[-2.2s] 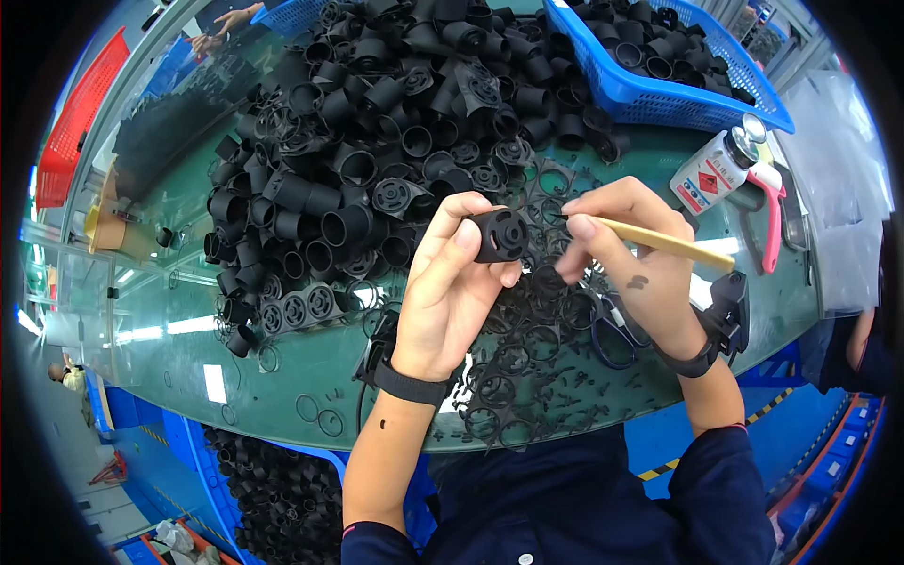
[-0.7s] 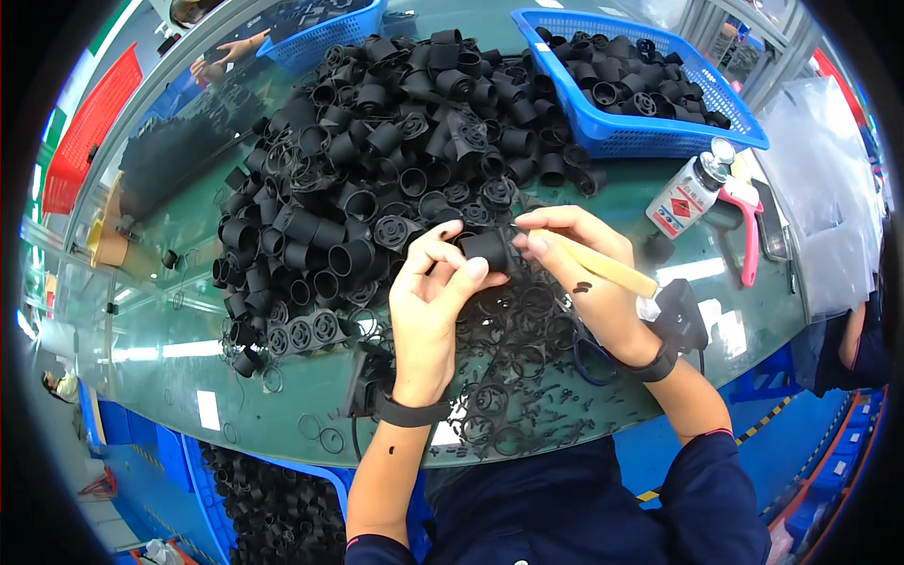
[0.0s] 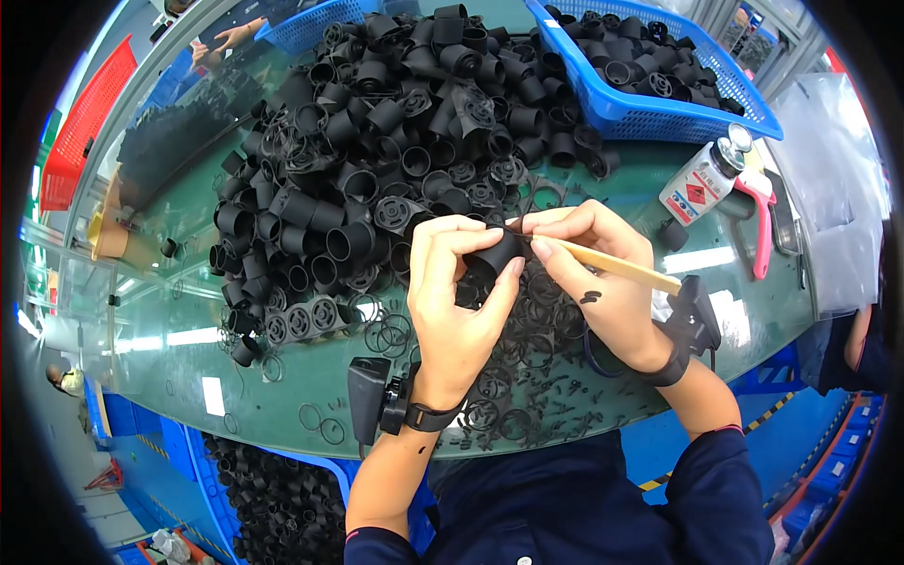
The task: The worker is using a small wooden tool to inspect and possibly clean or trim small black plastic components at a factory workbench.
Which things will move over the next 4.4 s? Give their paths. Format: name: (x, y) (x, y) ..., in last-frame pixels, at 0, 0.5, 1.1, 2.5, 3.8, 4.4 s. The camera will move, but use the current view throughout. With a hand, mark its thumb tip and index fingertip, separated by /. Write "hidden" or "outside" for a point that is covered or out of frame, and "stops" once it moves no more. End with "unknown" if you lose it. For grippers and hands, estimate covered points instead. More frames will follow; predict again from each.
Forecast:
wooden-handled trimming knife: (602, 260) (574, 269) (621, 282) (631, 277) (625, 253) (635, 225)
black cylindrical plastic cap: (494, 251) (462, 244) (495, 261) (510, 270) (513, 268) (517, 270)
left hand: (515, 265)/(494, 233) (454, 239)/(456, 220) (479, 253)/(507, 226) (477, 249)/(512, 235) (494, 261)/(503, 241) (515, 277)/(516, 234)
right hand: (539, 244)/(539, 235) (548, 287)/(552, 285) (543, 279)/(553, 263) (553, 268)/(557, 254) (553, 257)/(553, 254) (579, 223)/(581, 222)

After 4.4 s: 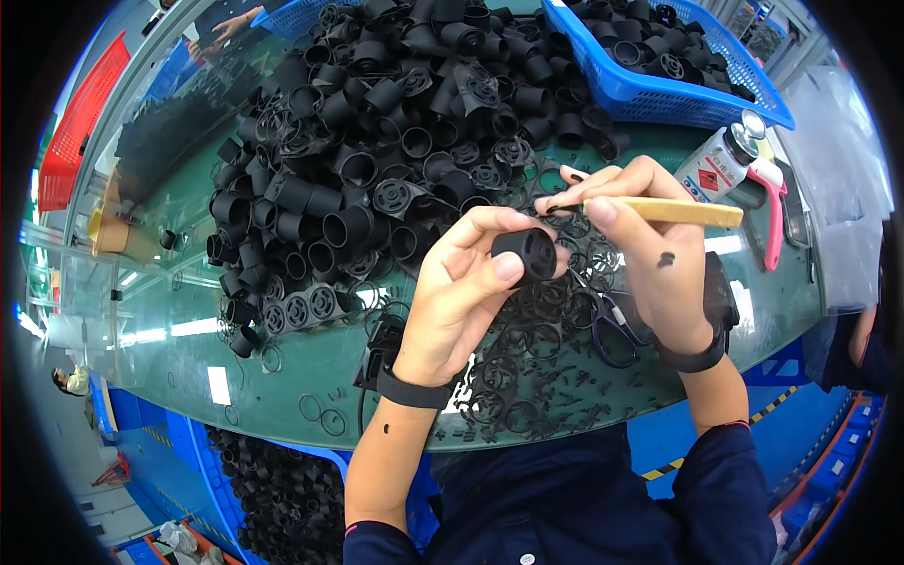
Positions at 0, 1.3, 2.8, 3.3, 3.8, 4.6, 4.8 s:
wooden-handled trimming knife: (650, 210) (646, 237) (599, 240) (703, 134) (552, 200) (601, 237) (610, 230)
black cylindrical plastic cap: (524, 256) (501, 244) (510, 251) hidden hidden hidden hidden
black cylindrical plastic cap: hidden hidden hidden (429, 226) (460, 222) (500, 223) (498, 222)
left hand: (521, 263)/(522, 217) (451, 214)/(503, 202) (500, 222)/(494, 230) (442, 210)/(433, 200) (460, 223)/(461, 194) (518, 239)/(488, 251) (516, 241)/(486, 253)
right hand: (590, 207)/(592, 205) (576, 238)/(578, 235) (538, 260)/(532, 215) (654, 106)/(669, 68) (504, 208)/(521, 202) (548, 212)/(542, 194) (554, 206)/(549, 198)

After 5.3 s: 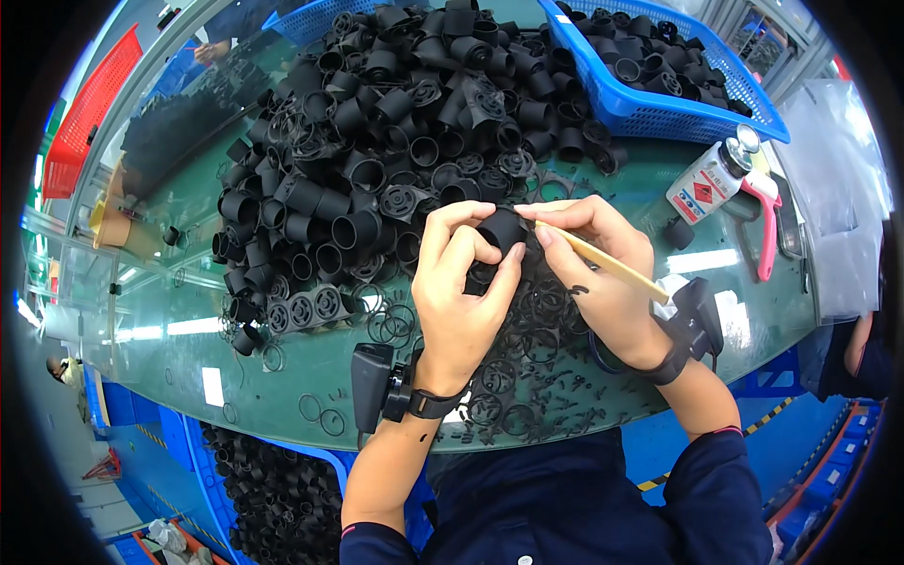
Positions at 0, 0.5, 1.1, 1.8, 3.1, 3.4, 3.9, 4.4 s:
wooden-handled trimming knife: (600, 258) (625, 224) (623, 266) (628, 271) (630, 286) (622, 322) (635, 251) (609, 303)
black cylindrical plastic cap: (501, 233) (479, 228) (502, 240) (506, 248) (504, 257) (512, 262) stops
left hand: (515, 252)/(490, 261) (455, 224)/(467, 209) (475, 228)/(505, 201) (478, 231)/(511, 208) (469, 224)/(516, 230) (485, 230)/(524, 232) (483, 238)/(507, 229) (506, 244)/(505, 229)
right hand: (543, 233)/(543, 224) (561, 220)/(561, 215) (548, 254)/(551, 238) (553, 257)/(556, 242) (548, 277)/(559, 266) (543, 279)/(553, 272) (568, 246)/(570, 244) (546, 266)/(547, 257)

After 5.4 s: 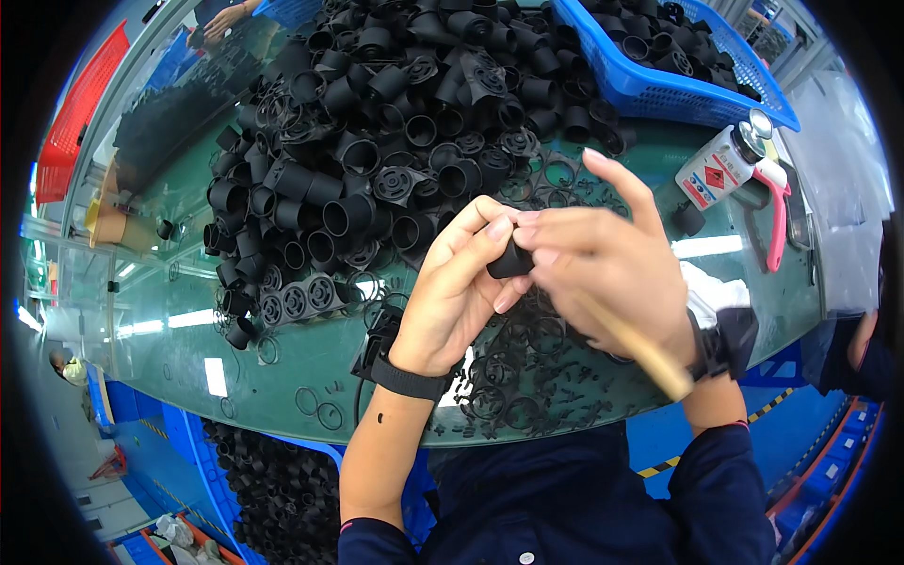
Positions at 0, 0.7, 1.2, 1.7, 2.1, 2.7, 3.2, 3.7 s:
wooden-handled trimming knife: (629, 339) (649, 260) (652, 206) (605, 250) (721, 157) (600, 226) (636, 233) (630, 224)
black cylindrical plastic cap: (511, 254) (514, 251) (509, 236) (522, 234) (638, 116) hidden hidden hidden
black cylindrical plastic cap: hidden hidden hidden hidden (464, 226) (517, 220) (506, 217) (504, 220)
left hand: (492, 212)/(512, 218) (483, 210)/(514, 209) (470, 202)/(507, 200) (515, 216)/(513, 208) (487, 209)/(476, 198) (519, 236)/(524, 219) (518, 239)/(486, 201) (508, 237)/(501, 189)
right hand: (542, 268)/(552, 266) (568, 259)/(583, 249) (592, 192)/(587, 189) (540, 248)/(536, 208) (659, 135)/(649, 101) (541, 203)/(521, 184) (591, 167)/(552, 150) (564, 205)/(563, 184)

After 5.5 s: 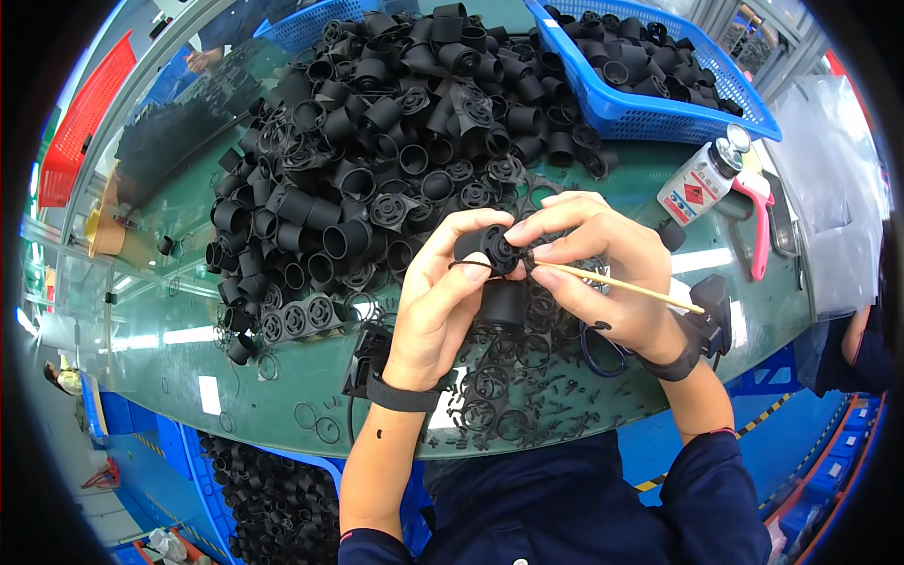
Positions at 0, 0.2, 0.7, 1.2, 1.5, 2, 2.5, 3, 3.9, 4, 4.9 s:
wooden-handled trimming knife: (617, 284) (617, 292) (623, 285) (610, 320) (633, 238) (620, 289) (641, 244) (621, 264) (620, 272) (615, 283) (625, 265)
black cylindrical plastic cap: (489, 250) (489, 251) (492, 254) (497, 257) (497, 261) (500, 264) (509, 262) (510, 258) (505, 259) stops
left hand: (484, 265)/(500, 215) (490, 266)/(502, 216) (491, 269)/(509, 219) (497, 268)/(509, 222) (481, 267)/(512, 231) (499, 266)/(516, 229) (494, 256)/(522, 232) (513, 269)/(514, 225) (504, 272)/(496, 230) (507, 273)/(497, 230) (462, 242)/(497, 222)
right hand: (537, 273)/(548, 262) (538, 276)/(549, 265) (542, 279)/(557, 268) (535, 279)/(546, 271) (566, 240)/(574, 233) (540, 290)/(553, 275) (568, 238)/(572, 234) (546, 265)/(553, 256) (543, 263)/(549, 256) (542, 264)/(548, 257) (549, 271)/(559, 264)

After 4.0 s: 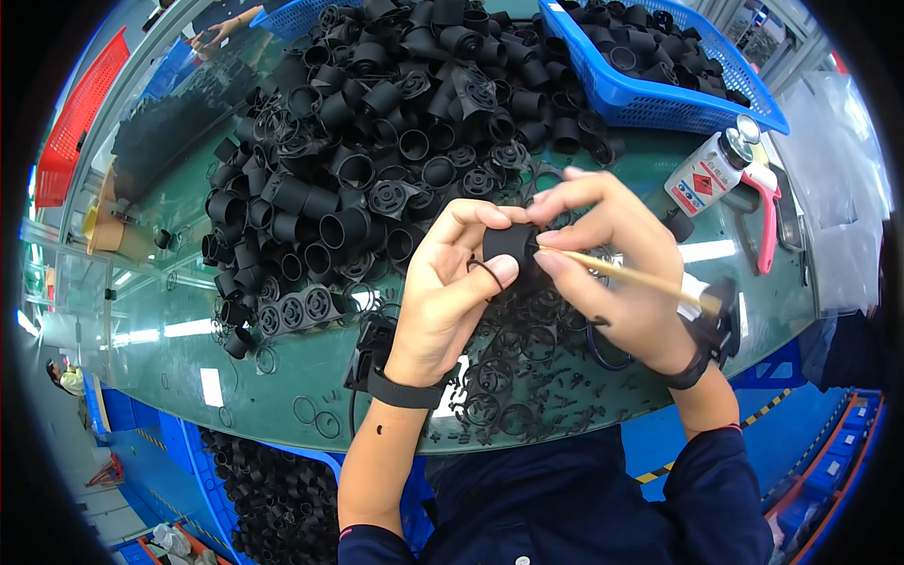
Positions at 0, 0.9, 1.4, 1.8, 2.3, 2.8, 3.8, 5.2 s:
wooden-handled trimming knife: (626, 275) (636, 257) (666, 230) (625, 253) (639, 226) (570, 263) (604, 238) (629, 231)
black cylindrical plastic cap: (510, 249) (506, 249) (495, 238) (502, 237) (549, 214) hidden hidden hidden
black cylindrical plastic cap: (507, 300) (507, 300) (507, 300) (507, 300) (507, 300) (500, 247) (494, 230) (496, 227)
left hand: (513, 263)/(502, 218) (465, 231)/(502, 210) (459, 224)/(488, 198) (467, 213)/(504, 204) (500, 245)/(518, 222) (481, 238)/(464, 207) (508, 247)/(488, 206) (478, 269)/(500, 178)
right hand: (550, 254)/(557, 247) (557, 261)/(568, 255) (592, 210)/(591, 198) (561, 196)/(539, 193) (571, 232)/(574, 203) (507, 281)/(514, 225) (552, 209)/(548, 202) (556, 217)/(559, 200)

